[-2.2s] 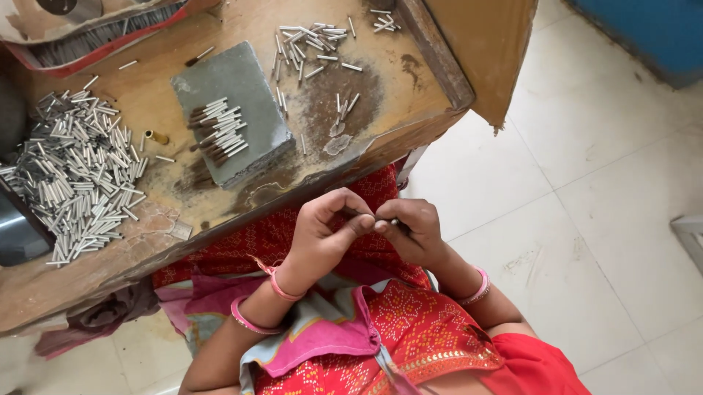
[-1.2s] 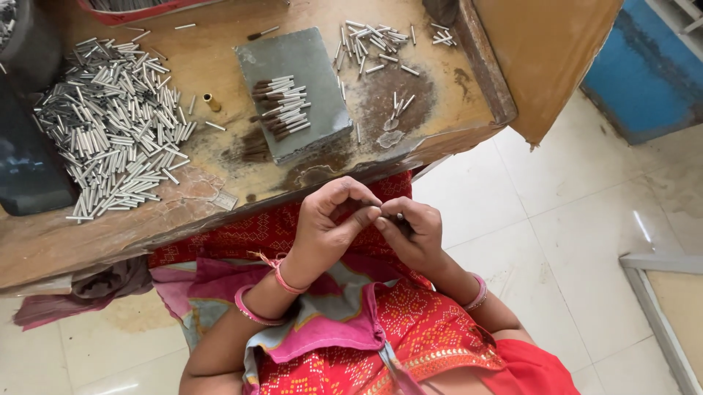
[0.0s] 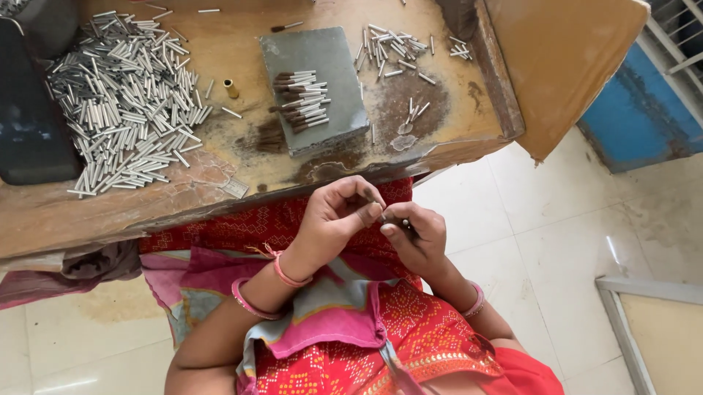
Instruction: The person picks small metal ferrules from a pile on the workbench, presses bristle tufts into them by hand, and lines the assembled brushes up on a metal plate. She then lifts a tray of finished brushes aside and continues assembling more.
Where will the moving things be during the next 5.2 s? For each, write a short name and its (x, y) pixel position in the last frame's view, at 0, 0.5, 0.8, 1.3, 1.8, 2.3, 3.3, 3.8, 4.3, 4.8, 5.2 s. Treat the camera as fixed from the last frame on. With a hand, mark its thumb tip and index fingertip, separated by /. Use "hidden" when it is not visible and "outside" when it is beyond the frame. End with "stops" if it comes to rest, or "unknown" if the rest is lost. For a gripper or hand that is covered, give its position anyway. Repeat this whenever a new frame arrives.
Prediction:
silver ferrule with brown bristles: (383, 214) (384, 215) (381, 209) (390, 204) (404, 203) (392, 210) (391, 211) (388, 209) (386, 192) (338, 120) (329, 123)
dark bristle bundle: (404, 225) (406, 229) (406, 220) (406, 217) (410, 217) (409, 227) (407, 222) (410, 219) (428, 186) (390, 134) (405, 168)
small silver ferrule: (372, 134) (372, 134) (372, 134) (372, 134) (372, 134) (372, 134) (372, 134) (372, 134) (372, 134) (381, 133) (388, 156)
left hand: (376, 207)/(376, 206) (382, 208)/(379, 208) (378, 209)/(376, 203) (386, 202)/(382, 198) (397, 205)/(394, 201) (389, 203)/(386, 202) (387, 215)/(384, 207) (381, 200)/(377, 197) (379, 195)/(374, 189) (329, 116)/(322, 98) (379, 154)/(375, 152)
right hand: (385, 223)/(389, 218) (384, 222)/(387, 218) (383, 212)/(387, 206) (383, 210)/(386, 201) (391, 208)/(391, 198) (388, 217)/(389, 212) (387, 215)/(386, 212) (389, 211)/(392, 208) (410, 174)/(412, 172) (391, 138)/(388, 129) (390, 166)/(394, 152)

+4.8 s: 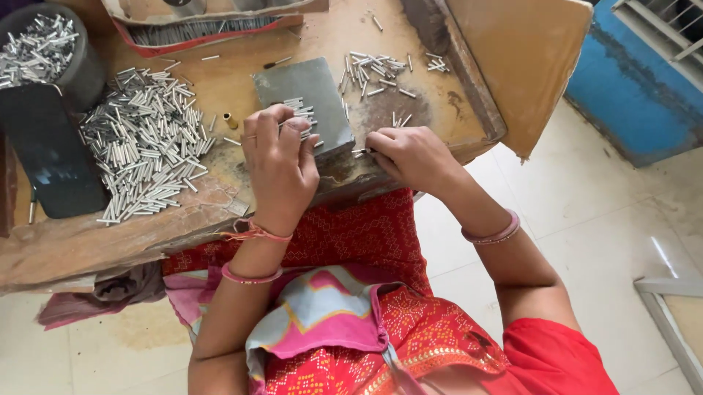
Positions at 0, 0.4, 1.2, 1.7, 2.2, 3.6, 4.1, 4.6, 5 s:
dark bristle bundle: (373, 154) (388, 183) (395, 208) (400, 224) (399, 227) (426, 126) (406, 132) (396, 164) (394, 160)
small silver ferrule: (360, 153) (363, 172) (364, 194) (377, 212) (378, 217) (302, 179) stops
small silver ferrule: (399, 123) (399, 123) (399, 123) (399, 123) (399, 123) (386, 123) (366, 131) (354, 161) (357, 161)
left hand: (313, 142)/(304, 127) (362, 172)/(359, 171) (355, 183)/(349, 181) (369, 209)/(370, 206) (375, 220)/(369, 210) (304, 237)/(295, 233) (237, 274)/(228, 274) unknown
right hand: (375, 157)/(371, 149) (375, 182)/(377, 169) (382, 206)/(373, 186) (380, 215)/(386, 212) (382, 220)/(385, 216) (411, 119)/(410, 113) (397, 126)/(397, 121) (388, 160)/(384, 153) (383, 157)/(383, 147)

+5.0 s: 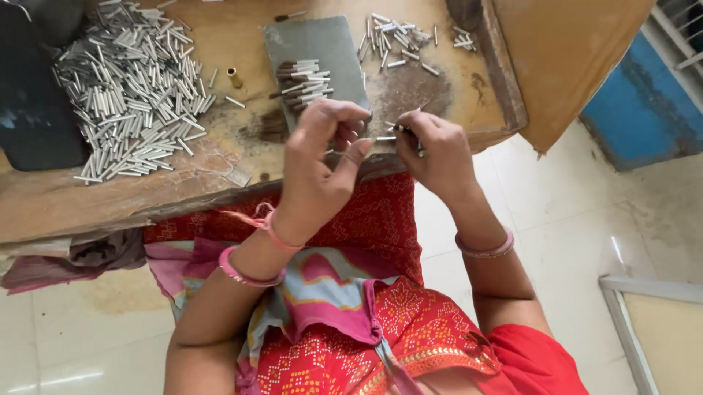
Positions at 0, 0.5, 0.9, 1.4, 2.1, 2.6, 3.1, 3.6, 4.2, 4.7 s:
dark bristle bundle: (413, 140) (426, 112) (408, 157) (407, 174) (406, 192) (414, 206) (413, 211) (416, 212) (415, 212) (414, 217)
small silver ferrule: (386, 138) (391, 143) (397, 147) (388, 158) (385, 175) (388, 190) (390, 199) (393, 202) (396, 203) (373, 188)
left hand: (365, 143)/(362, 124) (394, 141)/(393, 131) (381, 145)/(386, 136) (378, 146)/(375, 145) (374, 168)/(375, 161) (377, 182)/(378, 179) (383, 191)/(382, 187) (390, 195)/(383, 189) (397, 208)/(393, 195) (369, 180)/(370, 181)
right hand: (401, 136)/(403, 125) (421, 108)/(419, 96) (415, 160)/(403, 141) (398, 167)/(397, 133) (394, 188)/(389, 169) (391, 192)/(399, 191) (392, 202)/(396, 199) (394, 201)/(400, 198) (397, 203)/(400, 196) (392, 206)/(395, 206)

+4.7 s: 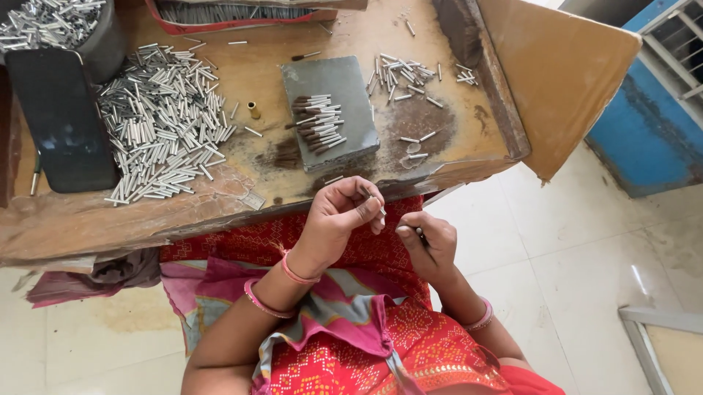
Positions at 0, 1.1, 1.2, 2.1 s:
small silver ferrule: (380, 208) (392, 216) (392, 216) (396, 223)
left hand: (377, 201)/(378, 203) (388, 209)/(387, 208) (389, 209)/(387, 208) (396, 224)/(389, 218)

